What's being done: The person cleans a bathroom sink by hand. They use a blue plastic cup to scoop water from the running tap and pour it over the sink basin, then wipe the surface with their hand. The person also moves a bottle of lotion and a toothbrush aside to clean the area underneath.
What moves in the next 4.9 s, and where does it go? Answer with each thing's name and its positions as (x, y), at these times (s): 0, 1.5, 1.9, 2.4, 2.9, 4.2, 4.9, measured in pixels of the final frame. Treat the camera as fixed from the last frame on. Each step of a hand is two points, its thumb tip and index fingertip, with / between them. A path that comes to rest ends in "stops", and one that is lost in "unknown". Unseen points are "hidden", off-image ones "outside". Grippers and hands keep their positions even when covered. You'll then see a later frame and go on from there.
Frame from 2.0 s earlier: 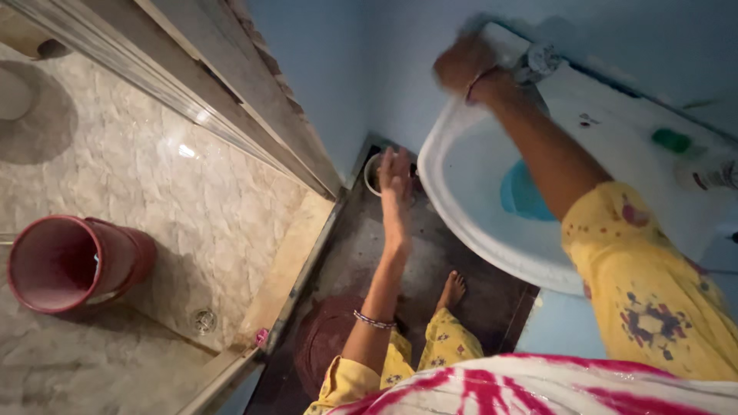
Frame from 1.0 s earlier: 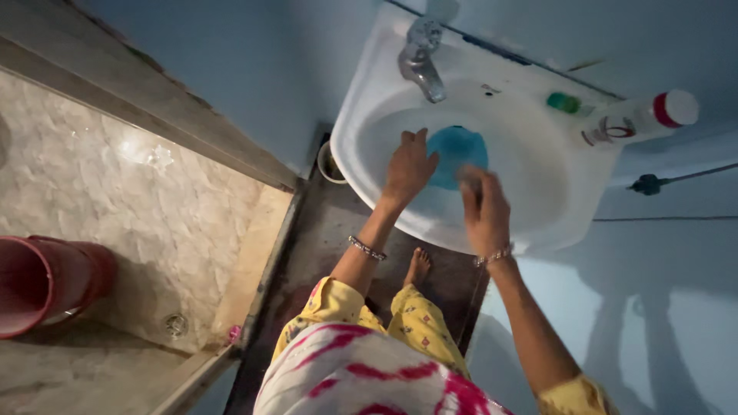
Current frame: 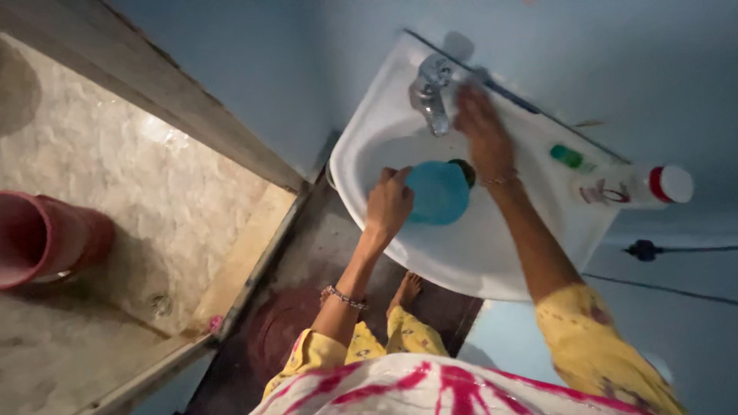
blue plastic mug: (436, 193) (377, 183) (376, 180) (378, 172) (389, 173) (396, 180) (390, 187)
dark scrub pad: hidden (465, 115) (457, 107) (489, 111) (489, 131) hidden hidden
left hand: (405, 188)/(408, 166) (347, 177)/(343, 159) (343, 179)/(341, 158) (342, 175)/(338, 156) (355, 172)/(352, 154) (361, 181)/(360, 159) (358, 185)/(356, 164)
right hand: (469, 122)/(460, 97) (469, 138)/(458, 105) (458, 123)/(449, 94) (475, 147)/(474, 113) (494, 113)/(490, 87) (457, 85)/(453, 66) (423, 88)/(415, 72)

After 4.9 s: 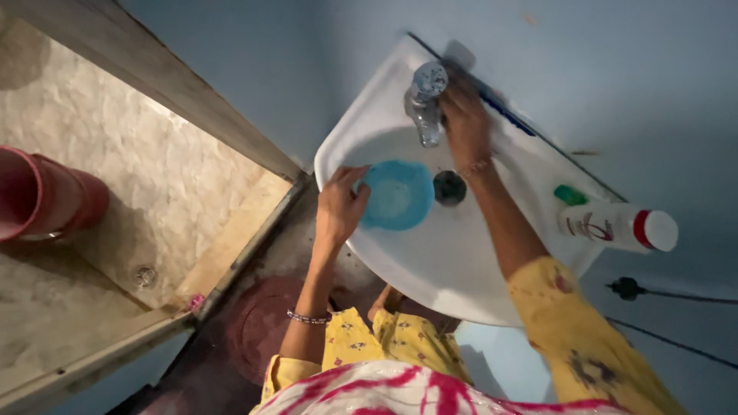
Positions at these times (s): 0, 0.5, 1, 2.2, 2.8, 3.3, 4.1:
blue plastic mug: (395, 195) (403, 207) (340, 185) (337, 193) (371, 201) (371, 193) (384, 191)
dark scrub pad: hidden (453, 107) hidden hidden (480, 211) (483, 234) (489, 280)
left hand: (363, 188)/(365, 167) (369, 184)/(380, 173) (298, 180)/(298, 161) (299, 191)/(299, 167) (333, 189)/(335, 170) (331, 184)/(334, 166) (347, 179)/(350, 162)
right hand: (440, 103)/(435, 86) (453, 107)/(454, 95) (384, 174)/(384, 149) (378, 192)/(379, 163) (460, 233)/(475, 210) (418, 216)/(428, 192) (481, 295)/(485, 276)

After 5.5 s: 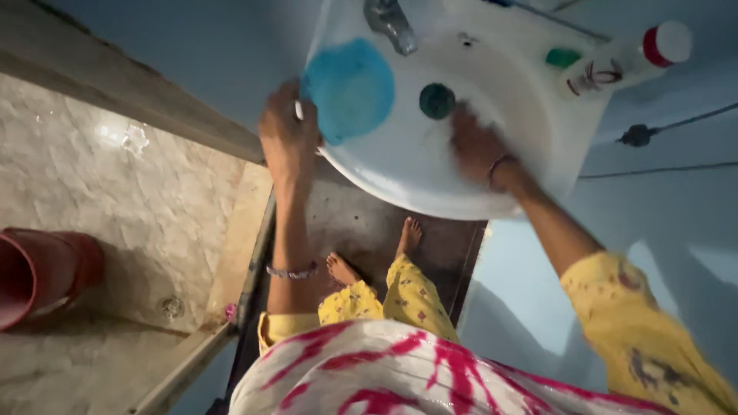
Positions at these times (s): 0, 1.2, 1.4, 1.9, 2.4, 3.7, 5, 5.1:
blue plastic mug: (348, 91) (329, 24) (326, 25) (321, 31) (321, 34) (229, 145) (213, 215) (210, 212)
dark scrub pad: hidden (358, 151) (427, 193) (356, 133) hidden (311, 146) hidden hidden
left hand: (306, 100)/(308, 92) outside/(308, 20) (307, 0)/(310, 19) (297, 5)/(305, 23) (289, 12)/(302, 31) (191, 161)/(192, 139) (186, 231)/(188, 214) (182, 232)/(184, 215)
right hand: (457, 149)/(457, 122) (345, 172)/(356, 148) (424, 217)/(424, 189) (354, 180)/(354, 155) (391, 181)/(392, 170) (307, 176)/(297, 157) (309, 169)/(306, 154) (350, 207)/(348, 195)

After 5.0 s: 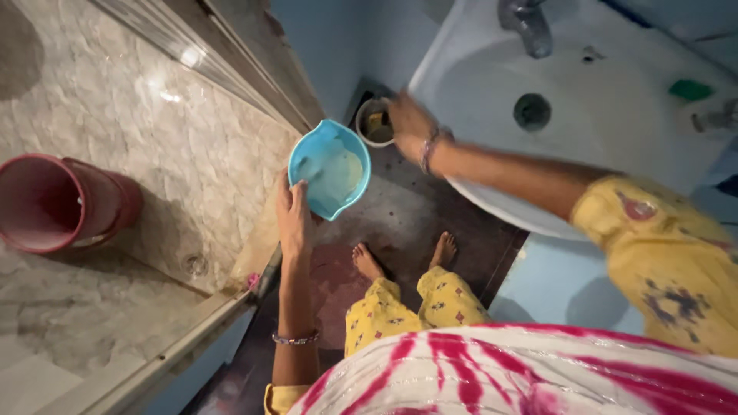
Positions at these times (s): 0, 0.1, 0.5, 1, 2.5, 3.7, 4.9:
blue plastic mug: (329, 169) (325, 166) (338, 158) (344, 162) (515, 90) (532, 94) (532, 94)
white bottle with red band: (717, 116) (717, 116) (717, 116) (717, 116) (717, 116) (709, 100) (628, 170)
left hand: (301, 182)/(301, 165) (297, 183)/(296, 165) (308, 174)/(307, 157) (316, 171)/(311, 156) (497, 88)/(496, 60) (681, 126)/(706, 79) (570, 146)/(635, 125)
right hand: (416, 138)/(414, 121) (448, 185)/(446, 171) (427, 147)/(434, 138) outside (632, 212)/(623, 197) outside outside

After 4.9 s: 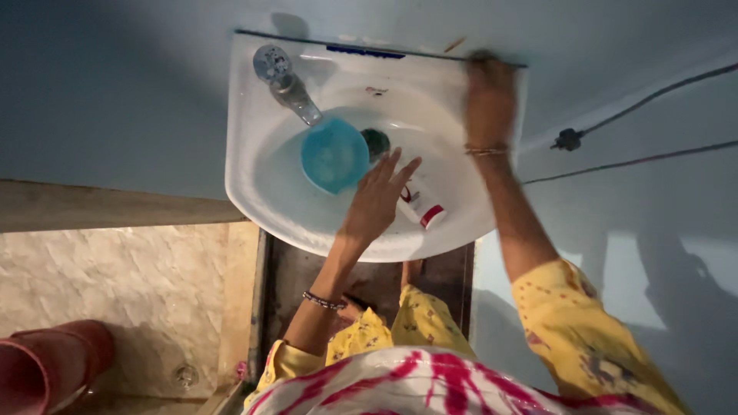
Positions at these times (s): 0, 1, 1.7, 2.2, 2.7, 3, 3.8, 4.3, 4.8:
blue plastic mug: (334, 156) (327, 156) (340, 171) (348, 165) stops
white bottle with red band: (419, 202) (421, 171) stops
dark scrub pad: (483, 61) (442, 138) (339, 174) (323, 77) (325, 65) (461, 62) (489, 58) (538, 63) (545, 88)
left hand: (384, 191)/(416, 157) (324, 179)/(326, 162) (305, 171)/(301, 158) (300, 168)/(283, 155) (300, 169)/(284, 154) (300, 166)/(282, 150) (304, 162)/(290, 147) (305, 161)/(291, 146) (502, 228)/(483, 197)
right hand: (480, 72)/(477, 59) (437, 146)/(437, 132) (341, 164)/(336, 159) (332, 89)/(329, 79) (329, 75)/(326, 73) (462, 74)/(458, 61) (486, 71)/(482, 59) (524, 59)/(536, 59) (515, 85)/(528, 83)

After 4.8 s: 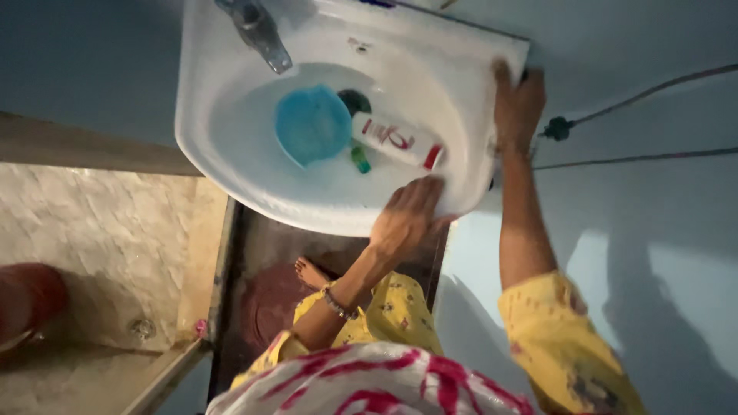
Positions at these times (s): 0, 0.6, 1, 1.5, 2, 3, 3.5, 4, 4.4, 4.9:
dark scrub pad: (525, 76) hidden hidden hidden (472, 138) (466, 120) (474, 119) (458, 63) (432, 87) (418, 118)
left hand: (447, 218)/(435, 183) (446, 216)/(441, 169) (446, 222)/(441, 171) (440, 219)/(439, 171) (408, 237)/(410, 187) (390, 202)/(385, 186) outside outside outside/(543, 359) outside/(525, 401)
right hand: (494, 67)/(510, 68) (500, 62)/(510, 73) (484, 150)/(487, 148) (483, 150)/(485, 154) (453, 170)/(466, 135) (440, 158)/(451, 112) (446, 155)/(465, 111) (431, 113)/(450, 52) (402, 121)/(417, 71) (390, 146)/(402, 105)

